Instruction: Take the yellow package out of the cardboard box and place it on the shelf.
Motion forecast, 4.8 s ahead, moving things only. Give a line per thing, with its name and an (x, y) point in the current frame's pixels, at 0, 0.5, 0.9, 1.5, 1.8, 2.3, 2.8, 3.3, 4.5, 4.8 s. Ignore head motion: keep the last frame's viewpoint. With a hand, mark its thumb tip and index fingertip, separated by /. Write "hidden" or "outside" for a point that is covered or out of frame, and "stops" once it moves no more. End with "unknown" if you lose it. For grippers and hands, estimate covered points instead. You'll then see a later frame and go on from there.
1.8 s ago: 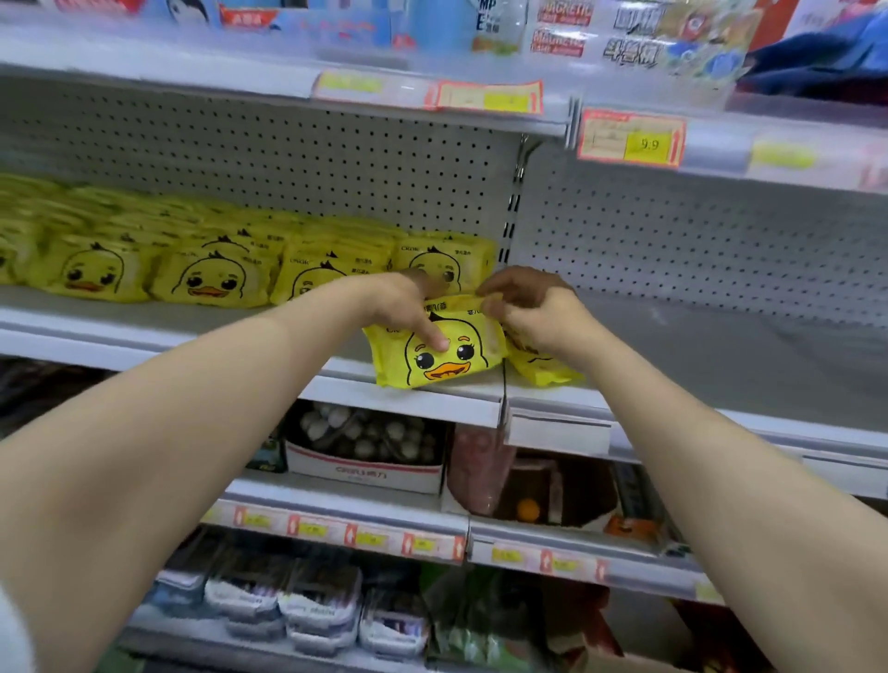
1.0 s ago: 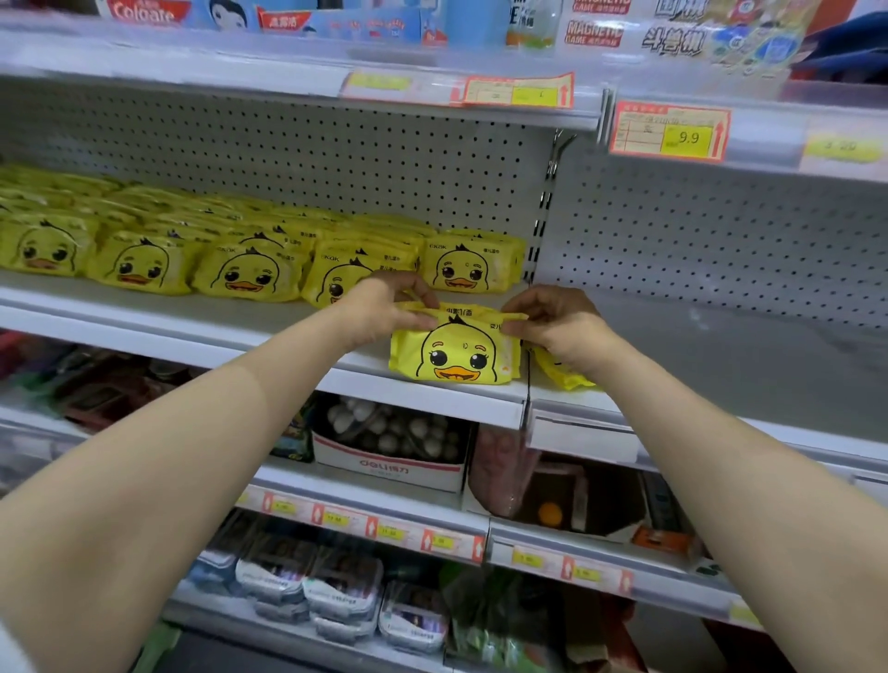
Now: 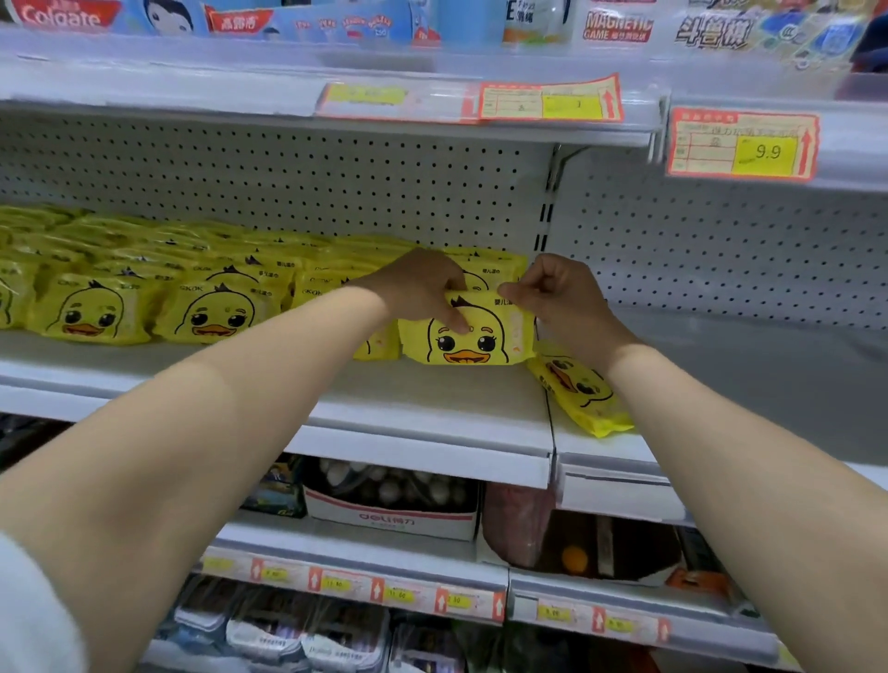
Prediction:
yellow duck wipes pack: (468, 330) (458, 301) (468, 299) (471, 290) (471, 290) (471, 290) hidden hidden hidden hidden
yellow duck wipes pack: (583, 393) (583, 393) (583, 393) (575, 396) (558, 389) (472, 331) (466, 312) stops
left hand: (470, 329)/(460, 295) (470, 309)/(464, 277) (479, 301)/(477, 260) (582, 386)/(571, 328) (561, 384)/(548, 338) (462, 335)/(455, 303) (456, 318)/(431, 285) (445, 315)/(428, 258) outside outside
right hand: (501, 293)/(521, 296) (484, 309)/(499, 262) (528, 302)/(546, 274) (593, 390)/(610, 362) (588, 402)/(582, 359) (494, 319)/(495, 288) (484, 302)/(492, 276) (497, 317)/(510, 267) outside outside

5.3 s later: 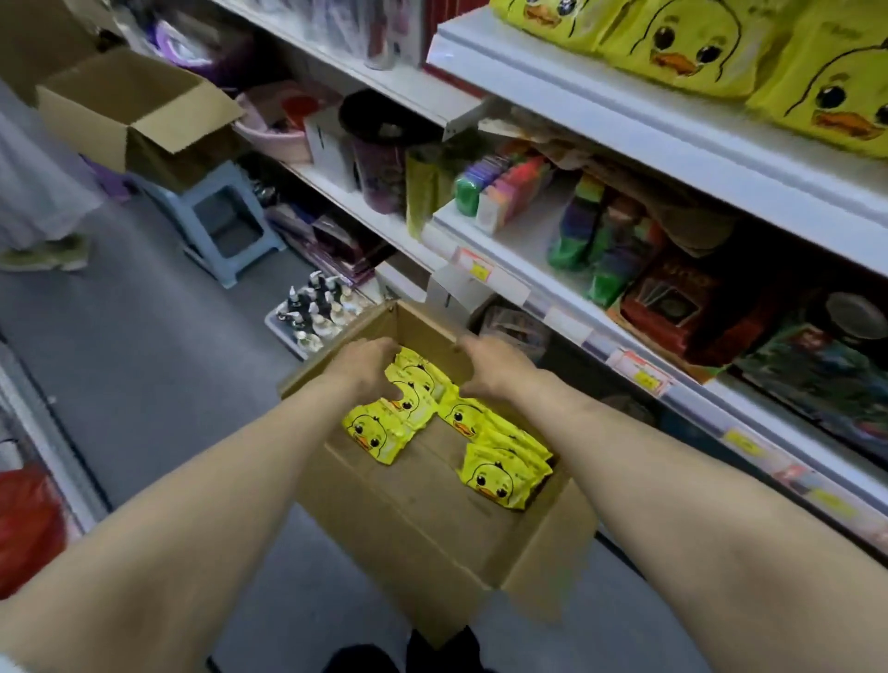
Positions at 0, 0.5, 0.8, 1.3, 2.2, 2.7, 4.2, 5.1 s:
yellow duck wipes pack: hidden hidden hidden (364, 410) (416, 385) (664, 478) hidden outside
yellow duck wipes pack: (411, 397) (411, 397) (411, 397) (391, 404) (504, 398) (870, 590) hidden hidden
left hand: (404, 396)/(393, 345) (386, 422)/(390, 398) (379, 431)/(393, 407) (357, 447)/(374, 425) (420, 398)/(430, 381) (629, 473)/(638, 426) outside outside
right hand: (456, 395)/(455, 346) (447, 416)/(456, 397) (411, 402)/(429, 389) (391, 410)/(423, 398) (511, 382)/(527, 391) outside unknown

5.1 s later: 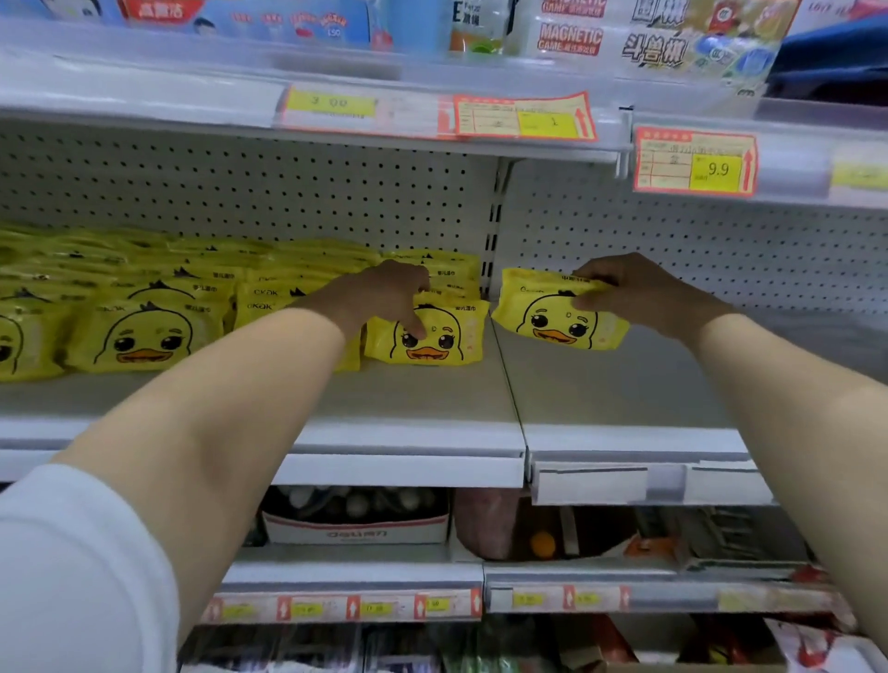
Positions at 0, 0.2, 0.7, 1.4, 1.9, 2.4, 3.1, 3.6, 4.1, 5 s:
yellow duck wipes pack: (427, 332) (423, 331) (357, 355) (357, 355) (357, 355) (357, 355) hidden hidden hidden hidden
yellow duck wipes pack: (561, 311) (551, 316) (467, 334) (330, 368) (297, 359) (350, 345) (422, 346) stops
left hand: (425, 337)/(424, 286) (425, 342)/(426, 288) (426, 315)/(435, 283) (300, 332)/(290, 325) (282, 323)/(274, 318) (338, 315)/(339, 305) (416, 330)/(402, 308) (376, 327)/(378, 278) (220, 397)/(227, 330) outside
right hand: (573, 305)/(565, 290) (564, 310)/(557, 296) (482, 321)/(478, 295) (363, 337)/(376, 330) (336, 321)/(351, 323) (379, 306)/(393, 310) (451, 314)/(456, 297) (444, 319)/(462, 276) (319, 409)/(335, 340) outside

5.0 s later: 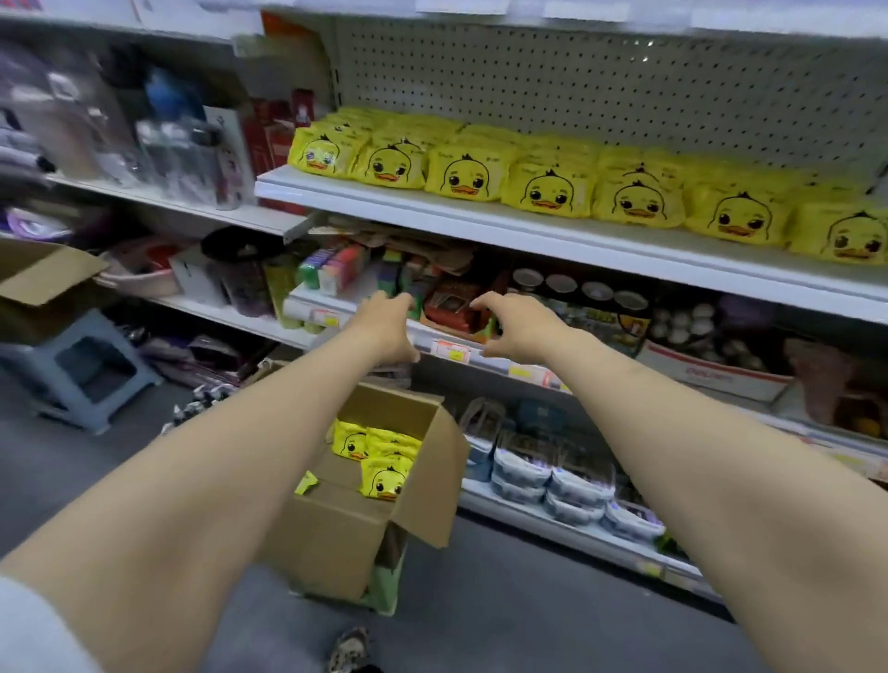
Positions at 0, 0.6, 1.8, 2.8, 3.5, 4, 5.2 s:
yellow duck wipes pack: (305, 483) (305, 483) (286, 502) (391, 405) (708, 346) (887, 283) outside
yellow duck wipes pack: (386, 479) (386, 479) (369, 512) (471, 405) (886, 414) outside outside
left hand: (420, 358)/(408, 304) (297, 403)/(300, 383) (274, 496)/(284, 472) (377, 413)/(374, 401) (717, 365)/(707, 342) outside outside
right hand: (479, 350)/(474, 301) (352, 409)/(361, 395) (359, 512)/(384, 499) (464, 416)/(477, 404) (867, 425)/outside outside outside

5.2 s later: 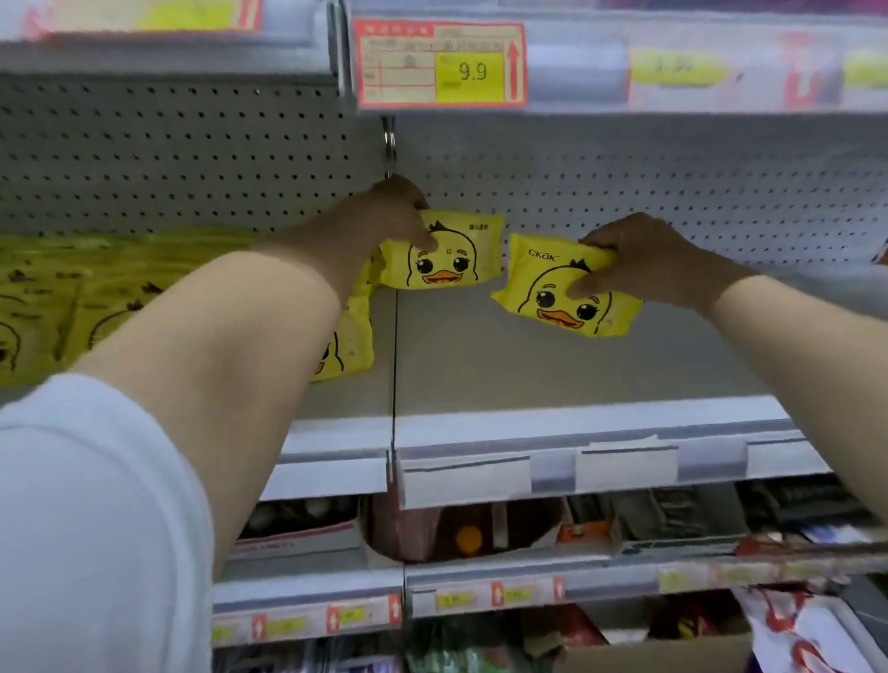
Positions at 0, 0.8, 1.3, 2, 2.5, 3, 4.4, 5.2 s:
yellow duck wipes pack: (443, 251) (429, 257) (424, 259) (425, 230) (425, 230) hidden hidden hidden
yellow duck wipes pack: (570, 287) (539, 273) (522, 275) (434, 277) (430, 271) (416, 270) stops
left hand: (437, 252)/(422, 223) (420, 260)/(412, 229) (447, 225)/(426, 213) (412, 274)/(395, 253) (410, 259)/(388, 223) (350, 293)/(306, 246) unknown
right hand: (569, 295)/(569, 268) (538, 283)/(540, 253) (520, 283)/(522, 255) (451, 278)/(454, 239) (455, 263)/(458, 222) (428, 290)/(412, 231) unknown

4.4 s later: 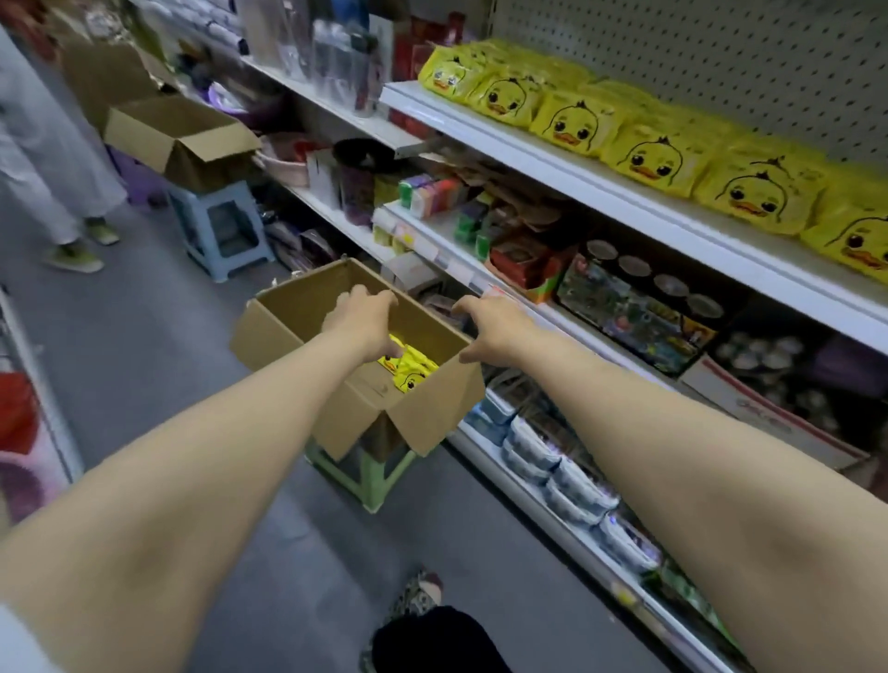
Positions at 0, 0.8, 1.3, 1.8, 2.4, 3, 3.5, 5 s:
yellow duck wipes pack: hidden (392, 343) (392, 343) (387, 359) (370, 321) (477, 275) (733, 262) outside
yellow duck wipes pack: (413, 375) (413, 375) (413, 375) (396, 391) (393, 358) (534, 343) (813, 388) outside
left hand: (403, 354)/(393, 301) (374, 324)/(377, 308) (388, 352)/(398, 340) (376, 360)/(379, 358) (373, 328)/(377, 325) (471, 285)/(473, 278) (732, 272)/(731, 236) outside
right hand: (456, 357)/(454, 308) (404, 350)/(416, 339) (411, 375)/(428, 370) (398, 385)/(409, 386) (381, 352)/(398, 360) (527, 355)/(542, 349) (811, 411)/(836, 400) outside

